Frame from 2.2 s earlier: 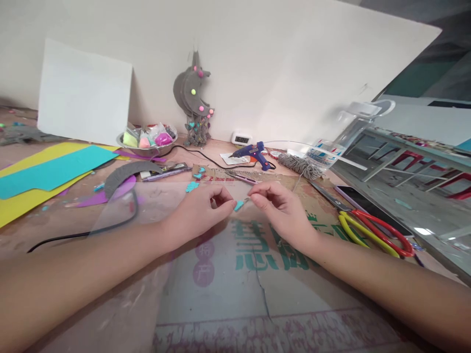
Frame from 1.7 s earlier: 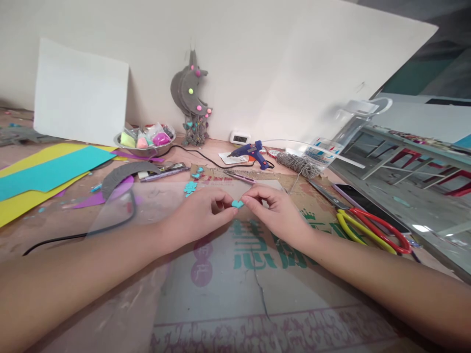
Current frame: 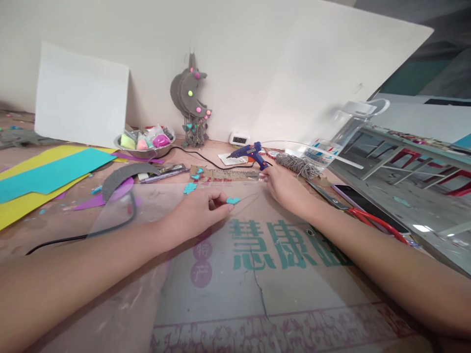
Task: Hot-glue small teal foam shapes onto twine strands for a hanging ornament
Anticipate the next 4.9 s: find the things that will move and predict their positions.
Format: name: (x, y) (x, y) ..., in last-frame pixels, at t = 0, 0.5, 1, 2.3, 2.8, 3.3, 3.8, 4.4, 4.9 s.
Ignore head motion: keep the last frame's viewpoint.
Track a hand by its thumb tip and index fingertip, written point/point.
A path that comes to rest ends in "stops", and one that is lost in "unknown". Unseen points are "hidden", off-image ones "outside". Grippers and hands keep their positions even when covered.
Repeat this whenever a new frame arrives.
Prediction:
small metal thread snips: (258, 176) (274, 154) (266, 176) (243, 199) (243, 200) (245, 198) (258, 172) (253, 178) (253, 178)
right hand: (269, 178)/(262, 174) (281, 161)/(269, 156) (269, 186)/(263, 174) (247, 206)/(244, 196) (248, 207)/(245, 197) (249, 206)/(245, 195) (264, 177)/(257, 157) (243, 197)/(243, 206) (250, 195)/(247, 198)

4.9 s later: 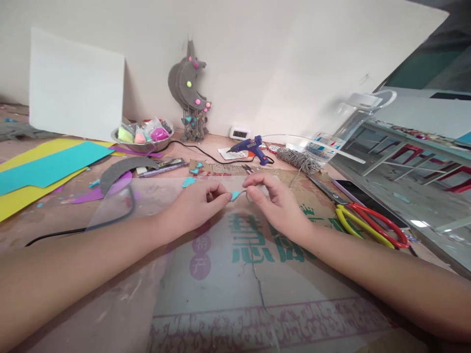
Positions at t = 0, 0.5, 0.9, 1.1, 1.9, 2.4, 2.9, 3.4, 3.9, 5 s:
right hand: (250, 189)/(247, 192) (243, 195)/(249, 210) (238, 200)/(240, 207) stops

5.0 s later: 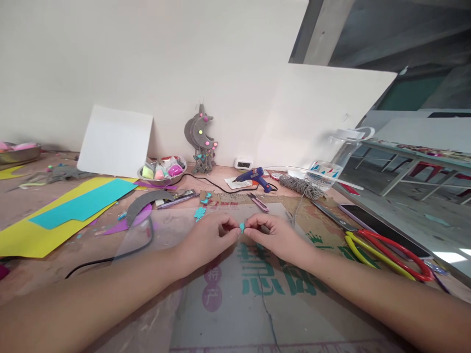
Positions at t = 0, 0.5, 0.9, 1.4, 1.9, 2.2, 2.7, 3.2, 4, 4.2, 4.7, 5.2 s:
teal foam heart on twine: (242, 227) (242, 227) (241, 226) (241, 226) (242, 228) (240, 223) (242, 226) (243, 228) (242, 228) (241, 228) (237, 221) (235, 218)
left hand: (237, 229)/(237, 235) (238, 228)/(238, 234) (237, 228)/(237, 235) (236, 229)/(237, 237) (237, 231)/(236, 239) (237, 227)/(234, 235) (238, 231)/(236, 237) (238, 233)/(236, 240) (238, 231)/(237, 237) (237, 226)/(236, 233) (238, 225)/(230, 234) (234, 220)/(227, 231)
right hand: (245, 231)/(246, 235) (244, 231)/(245, 234) (245, 229)/(245, 234) (246, 228)/(246, 235) (248, 223)/(241, 217) (245, 227)/(247, 232) (246, 231)/(247, 236) (248, 234)/(250, 237) (249, 224)/(245, 221) (247, 227)/(246, 231) (247, 226)/(247, 231) (278, 193)/(278, 197)

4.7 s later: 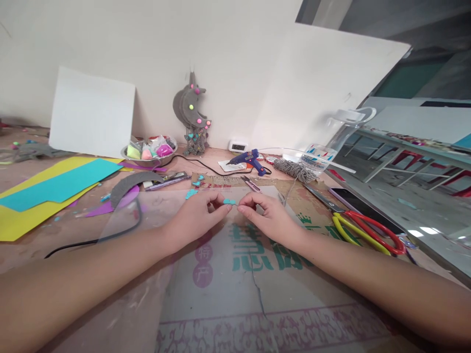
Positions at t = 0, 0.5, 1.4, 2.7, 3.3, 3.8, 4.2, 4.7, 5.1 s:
teal foam heart on twine: (230, 202) (228, 198) (228, 200) (223, 194) stops
blue hot glue gun: (248, 158) (248, 158) (248, 158) (276, 203) stops
left hand: (230, 206)/(222, 215) (227, 201)/(219, 212) (229, 203)/(223, 213) (223, 197)/(217, 206) (224, 198)/(219, 206) stops
right hand: (240, 207)/(240, 212) (273, 174)/(273, 178) (245, 167)/(245, 167) (262, 210)/(266, 211) (260, 211)/(266, 213) (259, 211)/(263, 209) stops

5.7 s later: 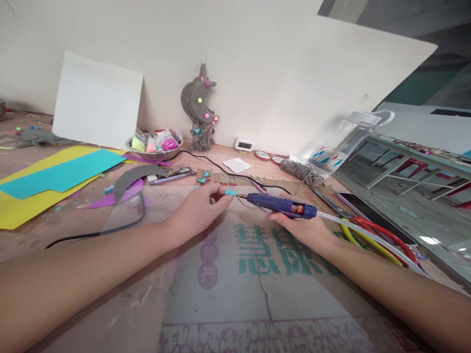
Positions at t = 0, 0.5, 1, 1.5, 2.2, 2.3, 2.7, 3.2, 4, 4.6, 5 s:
blue hot glue gun: (283, 206) (300, 147) (257, 155) (256, 163) (259, 156) (260, 155) (259, 156) (263, 154) (268, 147) (266, 150) (262, 155)
right hand: (267, 212)/(270, 210) (286, 159)/(280, 165) (254, 162)/(258, 164) (269, 174)/(271, 176) (269, 170)/(271, 166) (270, 169)/(271, 165) (267, 172)/(265, 164) (259, 166)/(258, 162) (265, 167)/(266, 165) (258, 165)/(260, 163) (254, 166)/(258, 164)

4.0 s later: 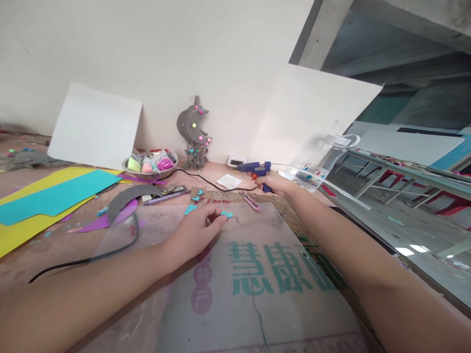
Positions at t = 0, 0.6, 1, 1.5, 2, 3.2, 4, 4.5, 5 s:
teal foam heart on twine: (227, 214) (227, 214) (227, 214) (227, 214) (229, 216) (234, 224) stops
left hand: (228, 216)/(218, 228) (228, 217)/(217, 228) (228, 216)/(218, 228) (227, 216)/(218, 228) (228, 219)/(219, 231) (231, 223)/(223, 241) (231, 220)/(226, 229) (231, 224)/(226, 232) (234, 227)/(227, 235)
right hand: (256, 184)/(256, 182) (249, 182)/(250, 180) (246, 183)/(249, 181) (263, 193)/(265, 190) (237, 226)/(233, 213) (247, 209)/(248, 211) (235, 223)/(236, 232) (238, 221)/(235, 229) (236, 222)/(236, 227)

